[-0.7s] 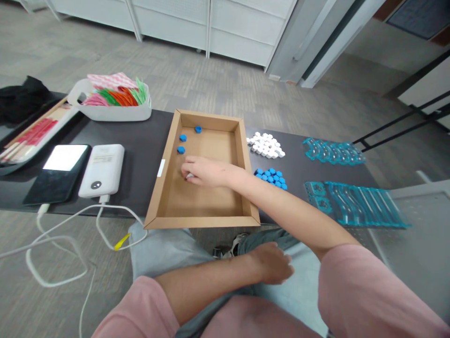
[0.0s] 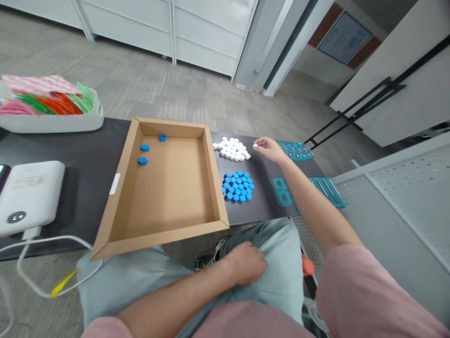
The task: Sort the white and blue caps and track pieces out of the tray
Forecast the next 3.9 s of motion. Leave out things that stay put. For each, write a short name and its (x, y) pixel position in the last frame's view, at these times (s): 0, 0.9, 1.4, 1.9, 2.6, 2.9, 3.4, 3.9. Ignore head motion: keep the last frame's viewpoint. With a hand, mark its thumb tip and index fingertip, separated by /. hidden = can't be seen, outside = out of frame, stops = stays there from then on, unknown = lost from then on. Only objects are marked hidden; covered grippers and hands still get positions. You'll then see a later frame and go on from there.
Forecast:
blue cap: (162, 137) (162, 137) (163, 148) hidden hidden hidden hidden hidden
blue cap: (143, 161) (143, 161) (143, 161) (143, 161) (143, 161) (143, 161) (149, 165) (249, 165)
right hand: (252, 148)/(253, 145) (207, 145)/(200, 135) (167, 150)/(164, 149) (234, 147)/(236, 147) (247, 162)/(252, 162) (173, 166)/(169, 155) (153, 171)/(148, 168) (247, 171)/(246, 163)

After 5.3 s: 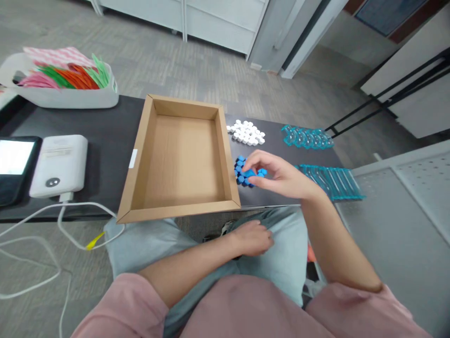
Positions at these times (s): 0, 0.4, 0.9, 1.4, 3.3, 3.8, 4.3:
blue cap: (249, 174) (269, 183) (268, 180) hidden hidden hidden hidden
cardboard tray: (181, 159) (181, 159) (181, 159) hidden (169, 151) (171, 150) (173, 150)
left hand: (267, 246)/(263, 246) (260, 243)/(256, 244) (266, 223)/(273, 222) unknown
right hand: (245, 181)/(242, 174) (262, 190)/(263, 174) (263, 191)/(267, 175) (270, 197)/(267, 188) (264, 200)/(262, 200) stops

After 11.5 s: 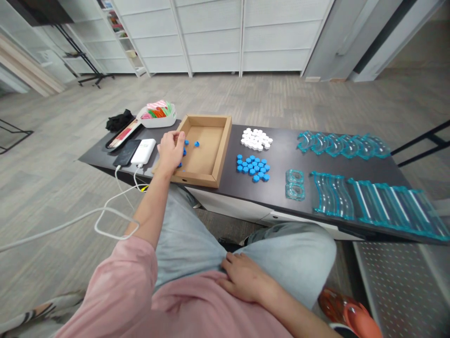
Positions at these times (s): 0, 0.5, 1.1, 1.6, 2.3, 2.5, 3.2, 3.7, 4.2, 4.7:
handful of blue caps: hidden hidden (249, 167) (249, 169) (250, 173) (250, 174) (257, 171) (204, 141) (198, 144) (203, 165)
left hand: (183, 134)/(182, 136) (255, 165)/(259, 155) (255, 171)/(253, 159) (262, 179)/(256, 162) (262, 178)/(251, 177) (259, 179)/(250, 178) (265, 174)/(255, 172) (215, 132)/(205, 142) (195, 124)/(191, 141) (179, 118)/(188, 137)

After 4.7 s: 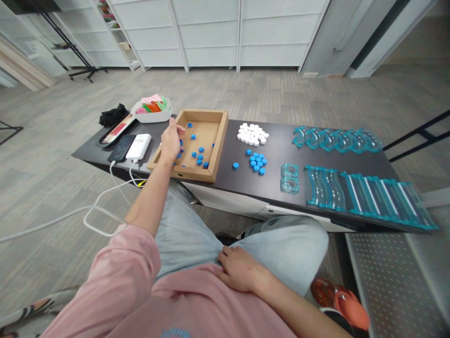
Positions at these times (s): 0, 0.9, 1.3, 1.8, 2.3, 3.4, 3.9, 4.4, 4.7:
handful of blue caps: (257, 162) (257, 162) (257, 162) (260, 165) (257, 167) (240, 142) (174, 132) (174, 132) (177, 136)
left hand: (173, 111)/(183, 132) (195, 135)/(197, 134) (248, 162)/(246, 142) (270, 176)/(265, 154) (262, 169)/(259, 162) (244, 141)/(239, 142) (179, 113)/(178, 126) (181, 116)/(178, 128) (184, 120)/(180, 131)

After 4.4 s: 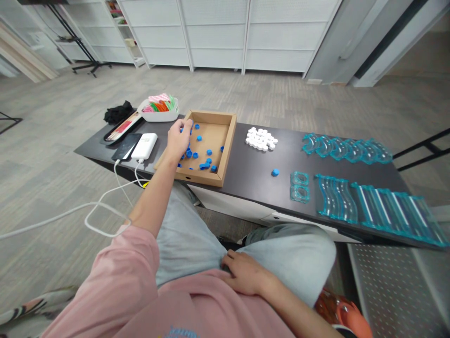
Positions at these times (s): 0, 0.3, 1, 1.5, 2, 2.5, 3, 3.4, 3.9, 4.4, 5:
handful of blue caps: (185, 134) (188, 139) (191, 152) stops
blue cap: (275, 172) (275, 172) (275, 172) (275, 172) (275, 172) (275, 172) (275, 172) (275, 172) (239, 147) (223, 149) (223, 149)
left hand: (192, 118)/(188, 130) (194, 122)/(189, 132) (192, 125)/(195, 127) (196, 152)/(196, 149) (235, 151)/(238, 143) (200, 150)/(196, 143) (195, 137)/(197, 135) (267, 170)/(273, 165) (240, 151)/(241, 146) (232, 192)/(239, 191) (255, 266)/(246, 254)
right hand: (215, 280)/(221, 271) (217, 280)/(221, 271) (215, 280)/(220, 270) (214, 281)/(220, 269) (216, 284)/(220, 268) (218, 283)/(222, 268) (219, 283)/(223, 267) (217, 285)/(222, 268) (221, 284)/(225, 269) (232, 253)/(231, 254) (256, 150)/(271, 131)

